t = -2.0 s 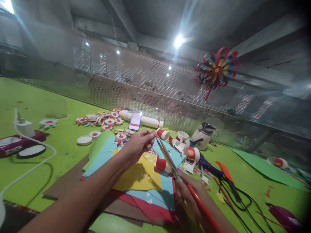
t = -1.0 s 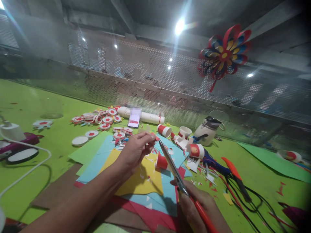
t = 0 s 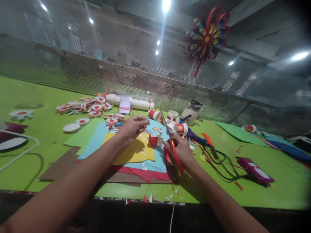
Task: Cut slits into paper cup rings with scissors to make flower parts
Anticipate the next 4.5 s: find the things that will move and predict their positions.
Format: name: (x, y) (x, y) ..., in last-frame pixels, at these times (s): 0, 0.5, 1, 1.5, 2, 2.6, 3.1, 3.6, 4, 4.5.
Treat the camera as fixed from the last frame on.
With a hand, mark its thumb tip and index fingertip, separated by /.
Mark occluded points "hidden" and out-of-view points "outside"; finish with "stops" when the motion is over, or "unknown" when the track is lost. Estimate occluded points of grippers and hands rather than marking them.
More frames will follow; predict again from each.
large scissors with red and yellow handles: (172, 142) (161, 131) (173, 122) (172, 147) (171, 151) (170, 151) stops
cut red and white paper cup: (155, 140) (154, 130) (157, 119) stops
left hand: (149, 123)/(147, 120) (145, 120)/(142, 119) (149, 124)/(146, 126) (146, 116)/(144, 119) (148, 119)/(146, 121) stops
right hand: (165, 142)/(167, 134) (155, 127)/(156, 123) (168, 117)/(169, 114) (168, 148)/(165, 151) (166, 156)/(167, 160) (166, 156)/(166, 161) (166, 156)/(164, 160) (166, 156)/(162, 158) stops

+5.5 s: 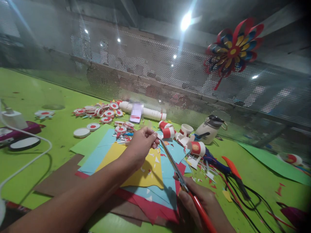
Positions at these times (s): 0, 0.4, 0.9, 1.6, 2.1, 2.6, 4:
right hand: (179, 190)/(172, 186) (179, 189)/(171, 182) (178, 190)/(171, 184) (178, 188)/(172, 188) (182, 187)/(171, 182) (184, 190)/(172, 188) (183, 192)/(179, 199)

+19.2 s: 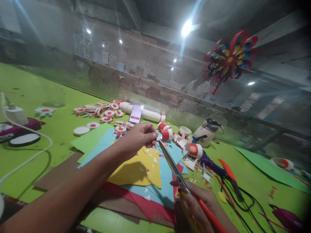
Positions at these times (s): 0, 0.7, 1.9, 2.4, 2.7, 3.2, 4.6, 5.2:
large scissors with red and yellow handles: (183, 184) (183, 185) (182, 182) (182, 182) (182, 182) (182, 181) stops
small red and white paper piece: (159, 137) (159, 136) (159, 132) (162, 133) (162, 133) (161, 133) (167, 138) (168, 141)
left hand: (161, 135)/(155, 137) (162, 135)/(156, 137) (160, 130)/(156, 134) (163, 132)/(160, 135) (163, 132)/(159, 136) (163, 131)/(160, 135) (168, 137)/(167, 142) (171, 141)/(170, 147)
right hand: (184, 194)/(172, 190) (182, 194)/(173, 194) (181, 192)/(172, 187) (182, 190)/(170, 186) (182, 190)/(172, 186) (183, 189)/(173, 187) (185, 186)/(171, 179) (182, 185)/(170, 179)

